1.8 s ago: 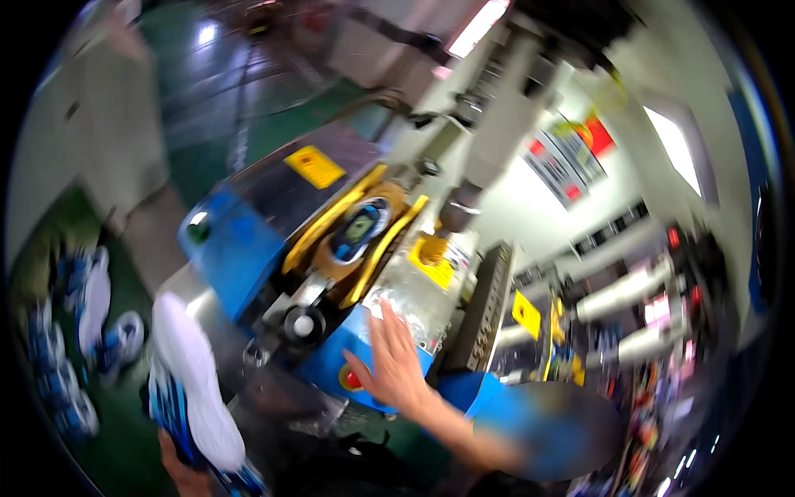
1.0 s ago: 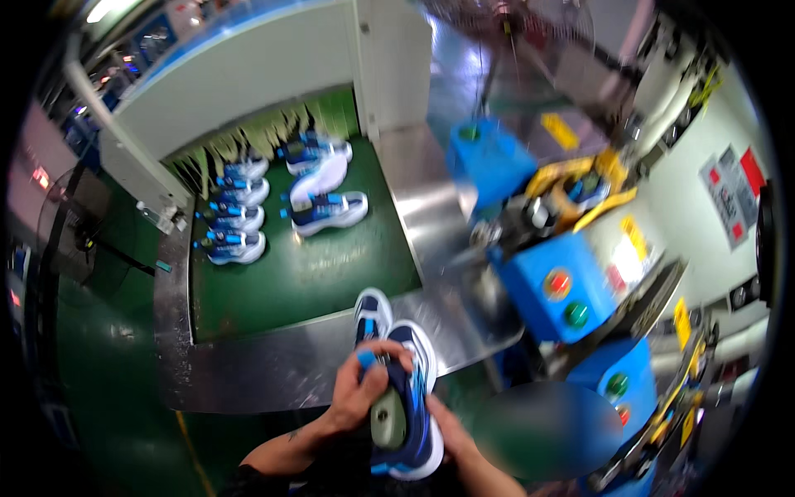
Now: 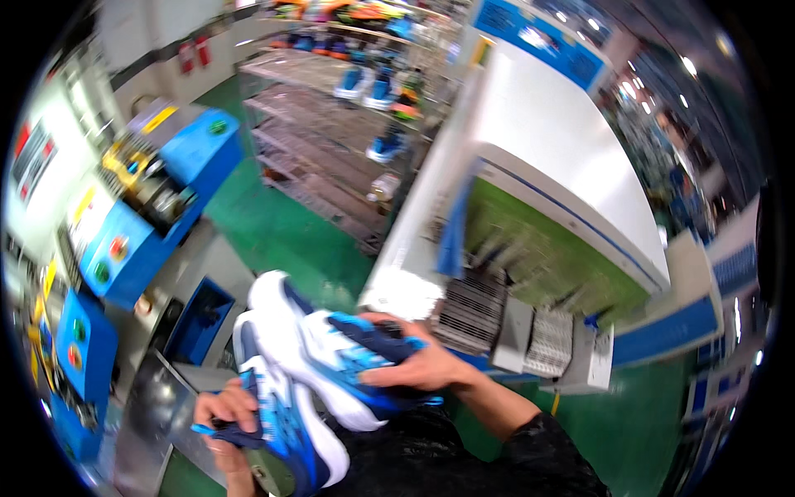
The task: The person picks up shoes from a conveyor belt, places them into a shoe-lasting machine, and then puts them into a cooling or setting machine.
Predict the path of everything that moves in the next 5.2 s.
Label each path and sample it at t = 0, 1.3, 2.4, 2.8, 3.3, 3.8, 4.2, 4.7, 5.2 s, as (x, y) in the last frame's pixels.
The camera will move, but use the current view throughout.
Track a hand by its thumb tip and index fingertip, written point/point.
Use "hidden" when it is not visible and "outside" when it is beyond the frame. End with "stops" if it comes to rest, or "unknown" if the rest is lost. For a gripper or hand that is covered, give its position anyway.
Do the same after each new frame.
blue and white sneaker: hidden hidden (231, 160) (231, 160) (217, 167) (210, 240) (232, 394) (226, 364) (216, 366)
blue and white sneaker: outside outside outside (258, 231) (323, 160) (241, 115) (217, 140) (196, 120) (192, 122)
left hand: (213, 439)/(224, 413) outside outside (216, 267)/(196, 265) (222, 139)/(198, 139) (170, 205)/(165, 225) (242, 395)/(254, 408) (215, 374)/(228, 378) (205, 376)/(210, 376)
right hand: (364, 380)/(354, 324) (216, 489)/(202, 480) outside (281, 221)/(274, 231) (354, 146)/(346, 158) (238, 101)/(235, 115) (208, 135)/(220, 128) (200, 138)/(205, 118) (132, 290)/(121, 280)

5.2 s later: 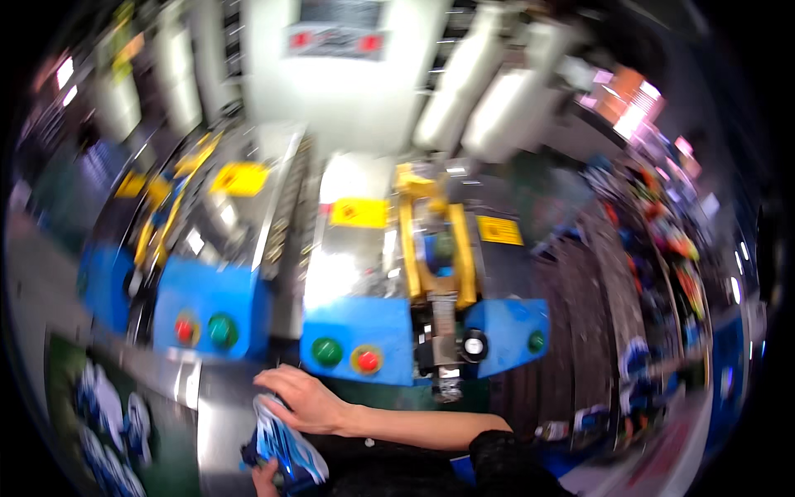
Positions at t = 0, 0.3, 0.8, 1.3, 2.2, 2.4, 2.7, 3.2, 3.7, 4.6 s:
blue and white sneaker: (179, 209) (179, 209) (179, 209) (179, 209) (179, 209) (179, 209) (200, 210) (98, 306) (112, 360) (194, 466)
blue and white sneaker: (286, 450) (239, 477) (202, 453) stops
blue and white sneaker: (137, 430) (137, 430) (137, 430) (134, 442) (191, 432) (171, 373) (192, 324) (174, 216) (191, 210) (160, 224)
left hand: (274, 457)/(272, 443) (252, 483)/(233, 480) (212, 492)/(200, 487) outside (162, 433)/(154, 414) (153, 297)/(136, 280) (193, 221)/(185, 207) (92, 357)/(99, 341) (118, 402)/(120, 399) outside/(166, 457)

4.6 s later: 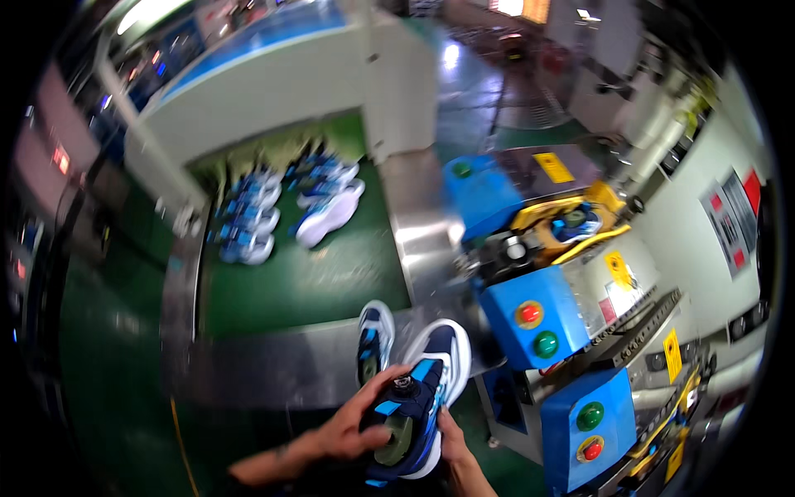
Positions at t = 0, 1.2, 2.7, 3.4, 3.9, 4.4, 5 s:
blue and white sneaker: (419, 400) outside hidden hidden hidden hidden hidden
blue and white sneaker: (374, 342) outside hidden hidden hidden hidden hidden
blue and white sneaker: (674, 418) (674, 418) (674, 418) (674, 418) (674, 418) (629, 445) (555, 466)
blue and white sneaker: (246, 248) hidden (237, 239) (227, 276) outside outside (657, 440)
left hand: (395, 431)/(402, 368) outside (231, 303)/(227, 293) (225, 276)/(263, 277) outside/(527, 479) (626, 441)/(642, 413) (505, 470)/(512, 428)
right hand: (434, 405)/(412, 390) outside (245, 258)/(246, 241) (244, 345)/(268, 311) outside outside (655, 433)/(658, 435)

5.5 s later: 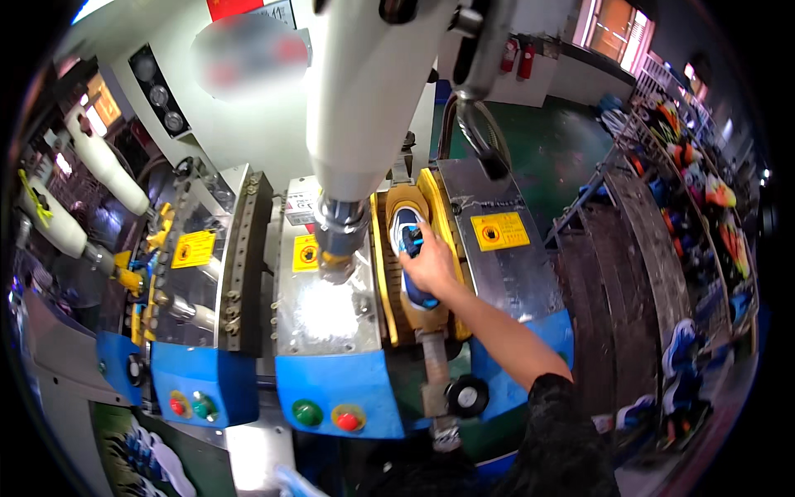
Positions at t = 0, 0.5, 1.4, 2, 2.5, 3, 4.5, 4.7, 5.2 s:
blue and white sneaker: (298, 485) (308, 486) outside stops
blue and white sneaker: (203, 263) (203, 263) (203, 263) (203, 263) (203, 263) (203, 263) (161, 421) (154, 441) outside
blue and white sneaker: (414, 255) (563, 373) (563, 373) (563, 373) (563, 373) (563, 373) hidden hidden hidden
blue and white sneaker: (171, 467) (171, 467) (171, 467) (161, 463) hidden outside (225, 263) (171, 298) (171, 298)
left hand: (307, 492)/(301, 482) outside/(288, 487) outside/(235, 496) outside unknown
right hand: (406, 247)/(427, 217) (285, 404)/(284, 374) outside/(218, 489) (157, 460)/(171, 461) unknown

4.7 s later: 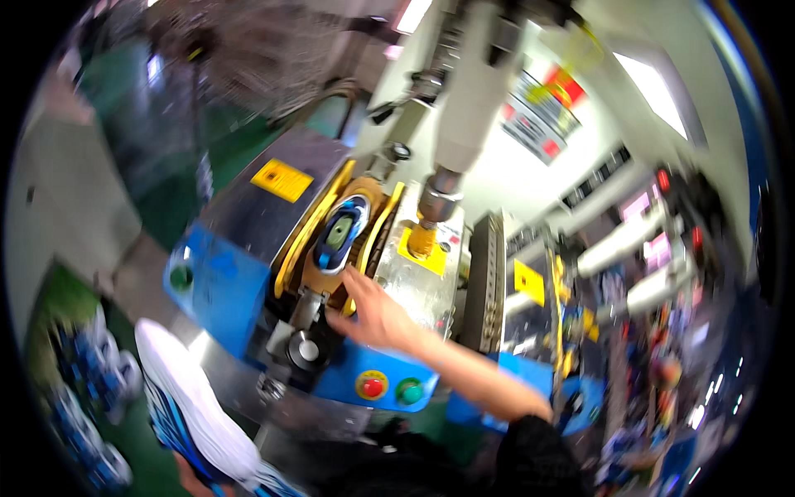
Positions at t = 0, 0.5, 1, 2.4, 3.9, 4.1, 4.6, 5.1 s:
blue and white sneaker: (190, 408) (341, 495) outside hidden hidden hidden hidden hidden
blue and white sneaker: (106, 466) (106, 466) (106, 466) hidden hidden outside hidden outside
left hand: (184, 452)/(190, 435) outside outside unknown
right hand: (336, 314)/(349, 277) outside/(376, 453) outside unknown

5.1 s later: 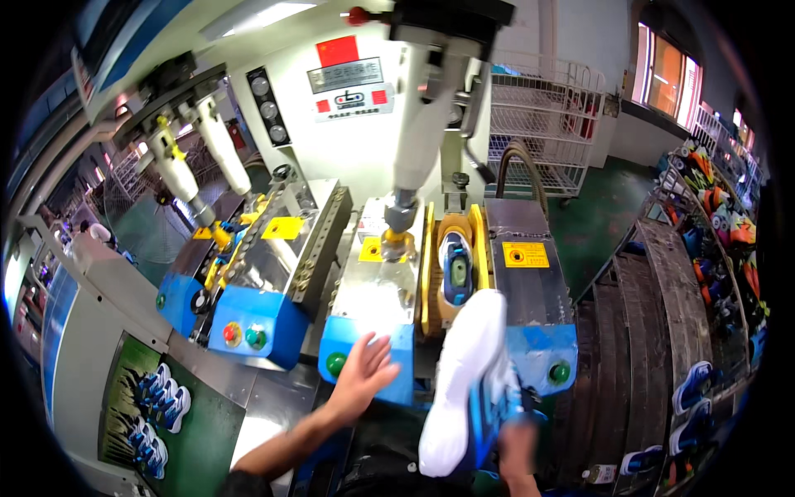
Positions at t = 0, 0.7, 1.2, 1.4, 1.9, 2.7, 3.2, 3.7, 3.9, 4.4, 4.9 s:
blue and white sneaker: (456, 267) (428, 296) (279, 463) (280, 460) (304, 435) (230, 439) (216, 433) (216, 433) (216, 433) (216, 433) hidden
blue and white sneaker: (234, 258) (234, 258) (234, 258) (234, 258) (234, 258) (234, 258) (234, 258) (234, 258) (234, 258) (234, 258) (250, 257)
blue and white sneaker: (472, 385) (505, 359) (442, 261) (441, 261) (431, 249) stops
blue and white sneaker: (174, 409) (174, 409) (174, 409) (174, 409) (174, 409) (174, 409) (174, 414) (184, 462) (162, 465) (247, 420) (259, 365)
left hand: (398, 366)/(379, 332) (411, 308)/(405, 285) outside/(272, 491) (278, 474)/(282, 470) (291, 438)/(300, 437) (263, 442)/(239, 439) (199, 493)/(189, 492) (183, 472)/(195, 472) (145, 470)/(165, 462) (197, 406)/(197, 393) (251, 259)/(244, 248)
right hand: (492, 415)/(491, 404) (534, 376)/(528, 372) (442, 266)/(466, 251) (440, 262)/(461, 245) (303, 349)/(304, 322) (271, 457)/(269, 450) (169, 416)/(156, 399) (168, 465)/(160, 448) (147, 466)/(129, 454) (224, 431)/(234, 407) (235, 384)/(254, 365)

